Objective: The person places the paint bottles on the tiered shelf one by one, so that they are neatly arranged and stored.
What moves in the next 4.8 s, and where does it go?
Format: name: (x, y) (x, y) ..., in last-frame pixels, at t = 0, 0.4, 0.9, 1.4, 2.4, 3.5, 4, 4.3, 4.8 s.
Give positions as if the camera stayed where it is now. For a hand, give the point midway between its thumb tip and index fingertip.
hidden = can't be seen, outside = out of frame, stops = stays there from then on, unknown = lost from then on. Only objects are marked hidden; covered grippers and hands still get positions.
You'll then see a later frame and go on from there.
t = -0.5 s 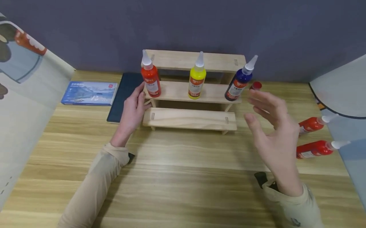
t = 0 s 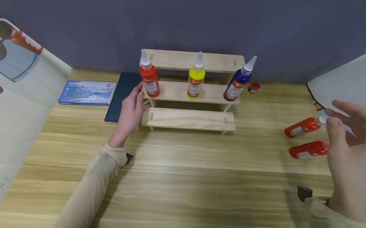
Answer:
right hand: (340, 106) outside outside (356, 137) (331, 148) (323, 145) (323, 146) (320, 144) (315, 140)

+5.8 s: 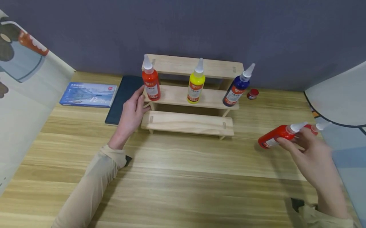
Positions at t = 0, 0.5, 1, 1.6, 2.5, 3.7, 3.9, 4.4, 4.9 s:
red paint bottle with white nozzle: (278, 136) (264, 130) (253, 129) (244, 125) (233, 121) stops
right hand: (285, 135) (269, 130) (259, 128) (249, 124) (238, 119) (240, 117) (246, 115) (264, 111) (292, 111)

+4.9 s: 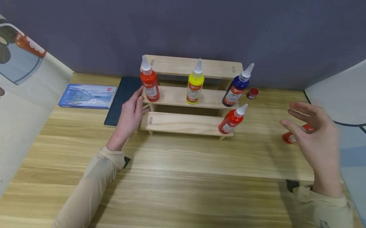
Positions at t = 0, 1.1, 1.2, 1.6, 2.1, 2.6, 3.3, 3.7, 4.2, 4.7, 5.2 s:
right hand: (292, 111) (339, 112) (339, 112) (339, 114) (320, 123) (311, 130) (313, 130) (313, 130) (314, 131) (313, 129) (312, 127)

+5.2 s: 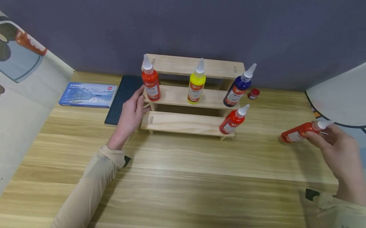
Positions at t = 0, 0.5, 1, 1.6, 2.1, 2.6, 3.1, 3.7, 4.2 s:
orange-red paint bottle with white nozzle: (302, 132) (297, 132) (286, 134) (275, 137) (258, 140) (243, 140) (224, 137) (208, 131) (201, 122)
right hand: (314, 128) (309, 128) (297, 132) (284, 135) (266, 139) (250, 139) (229, 136) (213, 129) (204, 119)

